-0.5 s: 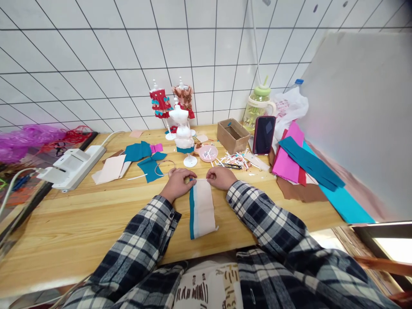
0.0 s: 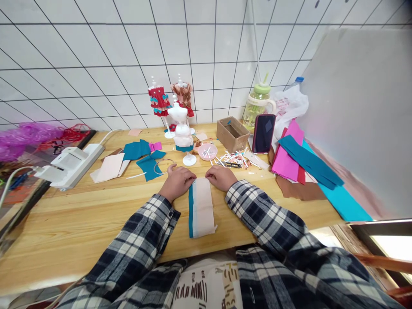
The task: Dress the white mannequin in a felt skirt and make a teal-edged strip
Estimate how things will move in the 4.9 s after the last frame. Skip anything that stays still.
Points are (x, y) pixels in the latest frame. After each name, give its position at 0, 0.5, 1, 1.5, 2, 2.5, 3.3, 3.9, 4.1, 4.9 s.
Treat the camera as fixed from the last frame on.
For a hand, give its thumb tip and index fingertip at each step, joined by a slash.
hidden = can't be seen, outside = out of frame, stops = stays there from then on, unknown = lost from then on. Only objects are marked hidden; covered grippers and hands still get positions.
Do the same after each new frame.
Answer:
thin roll of double-sided tape: (165, 167) (165, 167) (165, 167) (164, 168) (150, 159) (186, 170) (194, 172) (191, 174) (188, 176) (188, 181)
left hand: (194, 179)/(196, 180) (192, 182)/(198, 183) (176, 174)/(180, 169) (165, 174)/(164, 174) (152, 166)/(153, 165) (190, 183)/(195, 182) (196, 186)/(202, 182) (196, 186)/(199, 182) (196, 186)/(197, 184) (195, 184)/(197, 191)
right hand: (208, 178)/(206, 177) (214, 183)/(207, 181) (219, 177)/(210, 173) (220, 175)/(211, 172) (221, 174)/(211, 169) (193, 184)/(193, 170) (198, 183)/(205, 174) (201, 180)/(201, 175) (200, 181)/(198, 181) (198, 184)/(197, 186)

